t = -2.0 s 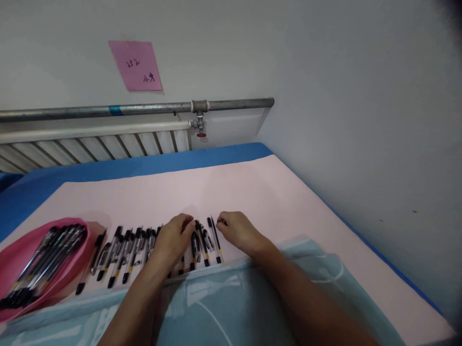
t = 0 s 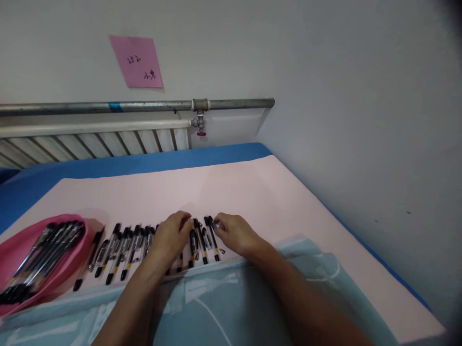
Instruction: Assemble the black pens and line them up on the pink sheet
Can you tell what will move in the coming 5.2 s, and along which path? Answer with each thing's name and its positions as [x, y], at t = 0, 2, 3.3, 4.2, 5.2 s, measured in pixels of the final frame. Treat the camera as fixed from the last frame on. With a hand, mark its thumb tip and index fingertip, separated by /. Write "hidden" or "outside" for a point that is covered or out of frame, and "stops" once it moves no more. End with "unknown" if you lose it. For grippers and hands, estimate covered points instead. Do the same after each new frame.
black pen with clear barrel: hidden [46, 229] hidden [216, 221] [216, 221]
black and clear pen cap: hidden [54, 212] [251, 186] [234, 205] [235, 206]
left hand: [191, 218]/[192, 217] [58, 230]/[63, 232] unknown
right hand: [219, 227]/[214, 224] [222, 217]/[220, 222] [244, 184]/[242, 187] [219, 202]/[221, 209] [219, 206]/[218, 210]

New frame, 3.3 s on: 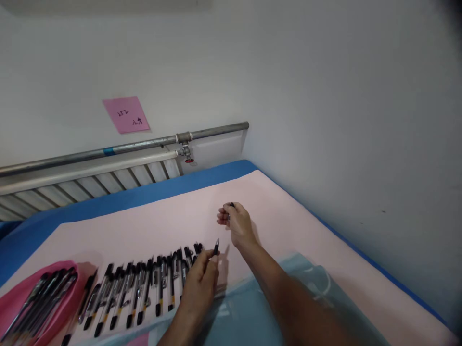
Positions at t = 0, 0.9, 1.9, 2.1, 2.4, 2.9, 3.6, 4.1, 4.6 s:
black pen with clear barrel: hidden [198, 248] [198, 248] [198, 249] [197, 247] [199, 248] [196, 246] [197, 249] [204, 265]
black and clear pen cap: [231, 207] [214, 230] [214, 230] [213, 233] [213, 230] [210, 229] [209, 231] [235, 210] [213, 225]
thin black ink refill: hidden hidden hidden hidden hidden hidden hidden [226, 235] [207, 259]
right hand: [224, 206]/[223, 209] [199, 229]/[203, 234] [199, 232]/[200, 236] [198, 232]/[200, 235] [198, 231]/[198, 235] [199, 231]/[202, 236] [199, 232]/[201, 237] [232, 206]/[234, 210] [204, 230]/[205, 233]

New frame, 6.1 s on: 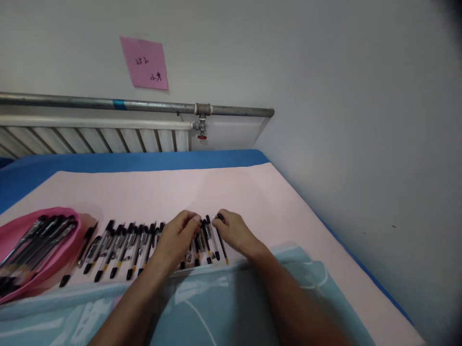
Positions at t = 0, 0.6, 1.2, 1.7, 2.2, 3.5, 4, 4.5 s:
black and clear pen cap: [220, 216] [224, 212] [228, 230] [230, 235] [222, 234] [217, 233] [217, 233] hidden
black pen with clear barrel: hidden hidden hidden hidden hidden hidden [10, 224] [223, 213]
black and clear pen cap: hidden hidden hidden hidden hidden hidden [17, 212] [227, 201]
left hand: [201, 215]/[202, 221] [201, 218]/[202, 225] [200, 221]/[201, 227] [201, 225]/[201, 231] [200, 225]/[201, 231] [21, 234]/[22, 236] [18, 229]/[25, 232] [227, 216]/[223, 213]
right hand: [216, 219]/[217, 225] [218, 215]/[218, 219] [225, 233]/[226, 238] [227, 240]/[228, 245] [226, 237]/[223, 233] [228, 217]/[225, 222] [230, 220]/[226, 223] [247, 204]/[237, 212]

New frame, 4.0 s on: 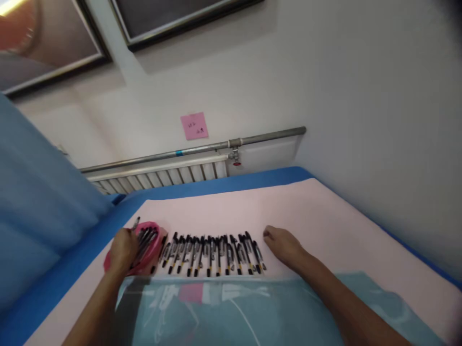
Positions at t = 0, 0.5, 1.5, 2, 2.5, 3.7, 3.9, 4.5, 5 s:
black pen with clear barrel: [134, 229] [260, 226] [274, 239] [266, 236] [263, 235] stops
black and clear pen cap: [136, 222] [260, 216] [288, 218] [277, 228] [277, 228] [278, 227] stops
left hand: [136, 232]/[138, 235] [260, 228]/[258, 227] [276, 242]/[275, 239] [269, 238]/[268, 243] [268, 234]/[265, 246] stops
right hand: [269, 237]/[265, 241] [278, 218]/[270, 226] [290, 209]/[283, 214] [264, 226]/[268, 233] [263, 224]/[267, 229] [265, 226]/[264, 229] [265, 226]/[268, 228] stops

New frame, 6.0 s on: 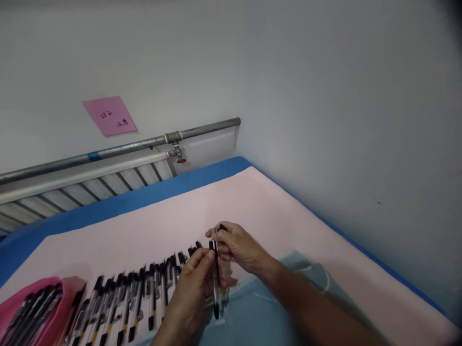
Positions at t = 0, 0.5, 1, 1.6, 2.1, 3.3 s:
black pen with clear barrel: [214, 279] [227, 250] [219, 260] [216, 266] stops
black and clear pen cap: [222, 228] [230, 216] [219, 226] [221, 228] [219, 237] [220, 252]
thin black ink refill: [219, 267] [234, 245] [228, 260] [225, 262] [220, 265] [219, 264]
left hand: [217, 250]/[220, 254] [191, 241]/[196, 240] [191, 241]/[196, 241] [191, 239]/[195, 240] [192, 240]/[195, 241] [197, 245]/[199, 247]
right hand: [213, 236]/[213, 236] [224, 219]/[224, 221] [214, 230]/[212, 233] [217, 232]/[216, 236] [215, 240]/[212, 243] [222, 248]/[217, 241]

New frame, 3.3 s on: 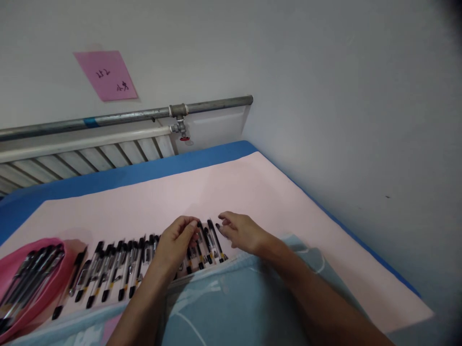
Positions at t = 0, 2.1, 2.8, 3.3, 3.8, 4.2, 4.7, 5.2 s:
black pen with clear barrel: hidden [111, 226] [220, 221] [213, 223] [215, 223] [215, 243] [216, 225] [217, 225]
black and clear pen cap: hidden [116, 210] [226, 201] [232, 206] [231, 206] [238, 203] [236, 205] [231, 205]
left hand: [199, 221]/[200, 222] [133, 223]/[141, 220] unknown
right hand: [222, 226]/[217, 219] [223, 215]/[221, 221] [225, 201]/[220, 209] [218, 209]/[223, 212] [219, 210]/[223, 215] [221, 209]/[224, 214] [219, 206]/[226, 209] [218, 208]/[221, 211]

